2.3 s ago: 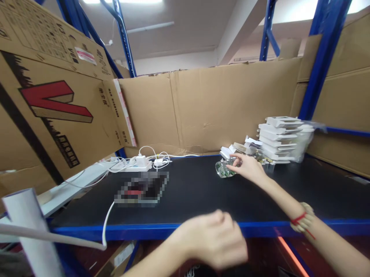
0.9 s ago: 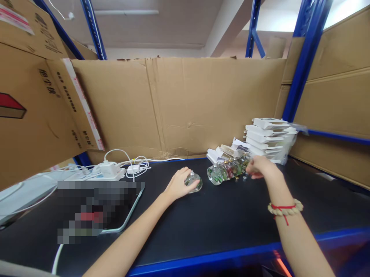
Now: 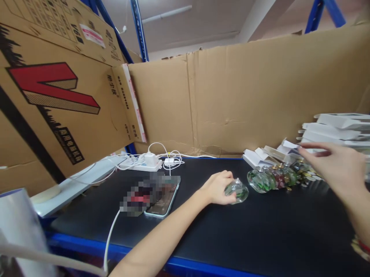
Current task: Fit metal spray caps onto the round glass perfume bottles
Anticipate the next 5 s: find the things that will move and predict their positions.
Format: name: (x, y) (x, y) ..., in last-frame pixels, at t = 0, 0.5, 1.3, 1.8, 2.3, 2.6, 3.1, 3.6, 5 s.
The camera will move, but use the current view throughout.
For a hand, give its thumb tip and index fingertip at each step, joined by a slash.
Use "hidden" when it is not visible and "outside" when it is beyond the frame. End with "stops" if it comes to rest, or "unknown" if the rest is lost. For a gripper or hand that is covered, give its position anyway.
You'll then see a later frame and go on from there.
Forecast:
left hand: (221, 196)/(217, 190) (226, 190)/(222, 186) (224, 190)/(222, 186) (223, 190)/(224, 185) (217, 193)/(221, 186) (218, 193)/(223, 184) (220, 192)/(224, 181) (225, 190)/(223, 183) (224, 179)/(222, 177)
right hand: (282, 146)/(282, 150) (227, 175)/(221, 172) (225, 183)/(218, 178) (223, 181)/(216, 177) (223, 180)/(218, 177) (223, 181)/(218, 175) (293, 181)/(289, 175) unknown

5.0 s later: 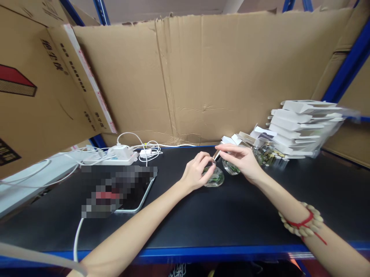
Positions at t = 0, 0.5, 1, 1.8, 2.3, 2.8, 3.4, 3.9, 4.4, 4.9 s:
round green glass perfume bottle: (214, 177) (215, 177) (214, 176) (185, 154) (179, 152) stops
round green glass perfume bottle: (231, 167) (231, 167) (231, 166) (231, 164) (230, 164) (215, 167) (214, 169) stops
metal cylindrical cap: (216, 155) (215, 161) (213, 165) (182, 144) (178, 142) stops
left hand: (200, 165)/(199, 163) (201, 169)/(197, 167) (206, 179)/(199, 170) (167, 155)/(163, 146) (170, 161)/(162, 147) (200, 169)/(196, 160) (198, 167)/(191, 164) (190, 171)/(193, 163) (195, 167)/(192, 164) (190, 173)/(192, 166)
right hand: (205, 154)/(202, 149) (202, 161)/(198, 157) (198, 169)/(194, 163) (209, 157)/(207, 152) (212, 158)/(211, 151) (200, 163)/(198, 153) (246, 150)/(241, 149) (253, 167)/(253, 164) (252, 166)/(251, 164) (251, 168)/(248, 165)

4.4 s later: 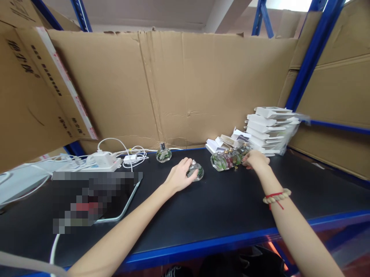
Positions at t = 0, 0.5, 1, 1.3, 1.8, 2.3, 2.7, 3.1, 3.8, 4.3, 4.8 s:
round green glass perfume bottle: (196, 172) (196, 172) (195, 172) (194, 171) (197, 174) (202, 179) stops
left hand: (180, 169)/(178, 166) (175, 175)/(178, 168) (180, 175)/(176, 165) (182, 175)/(176, 165) (187, 178)/(180, 169) (193, 189)/(188, 171) (193, 186)/(190, 170) stops
right hand: (231, 164)/(229, 163) (230, 166)/(227, 163) (232, 165)/(228, 161) (232, 165)/(228, 161) (228, 157)/(228, 156) (186, 166)/(183, 164) (187, 167)/(185, 164) (187, 170)/(186, 166) (187, 172)/(189, 167) (214, 139)/(214, 142) (240, 160)/(239, 153)

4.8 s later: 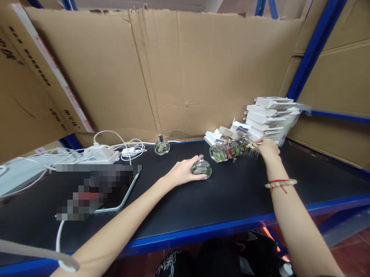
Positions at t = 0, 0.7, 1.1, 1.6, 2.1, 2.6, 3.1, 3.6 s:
round green glass perfume bottle: (202, 168) (201, 169) (201, 168) (202, 168) (201, 169) (174, 152) (165, 149) (166, 148)
metal cylindrical cap: hidden (233, 123) (201, 153) (200, 158) (200, 157) (170, 142) (162, 140) (162, 140)
left hand: (190, 176)/(187, 160) (191, 176)/(188, 161) (192, 176)/(187, 165) (192, 177)/(188, 163) (191, 175)/(188, 158) (161, 156)/(153, 147) (151, 152)/(141, 139) (149, 150)/(139, 136)
right hand: (238, 151)/(238, 145) (220, 126)/(221, 125) (189, 152)/(188, 149) (186, 157)/(188, 156) (184, 160)/(187, 156) (185, 162)/(182, 154) (186, 159)/(183, 156) (201, 145)/(200, 142)

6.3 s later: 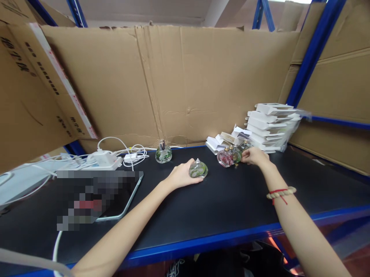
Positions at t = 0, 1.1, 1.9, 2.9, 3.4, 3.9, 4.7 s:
left hand: (186, 178)/(181, 166) (186, 180)/(183, 165) (186, 180)/(185, 163) (187, 180)/(184, 166) (186, 178)/(181, 165) (186, 177)/(178, 169) (184, 160)/(188, 152)
right hand: (229, 161)/(226, 160) (186, 158)/(182, 156) (185, 160)/(180, 156) (186, 161)/(182, 157) (204, 143)/(201, 141) (233, 153)/(232, 149) (200, 143)/(198, 140)

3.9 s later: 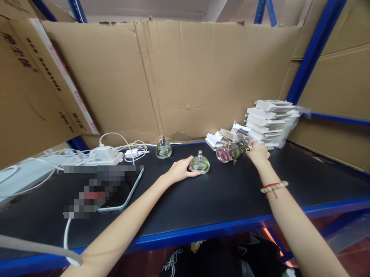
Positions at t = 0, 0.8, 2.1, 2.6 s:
round yellow-green glass perfume bottle: (200, 165) (199, 164) (200, 164) (191, 158)
metal cylindrical cap: hidden (213, 138) (197, 153) (190, 148)
left hand: (185, 173)/(178, 165) (183, 156)/(187, 148) (189, 165)/(182, 146) (176, 159)/(172, 151)
right hand: (232, 150)/(231, 145) (199, 139)/(197, 136) (186, 155)/(182, 153) (181, 166)/(178, 143)

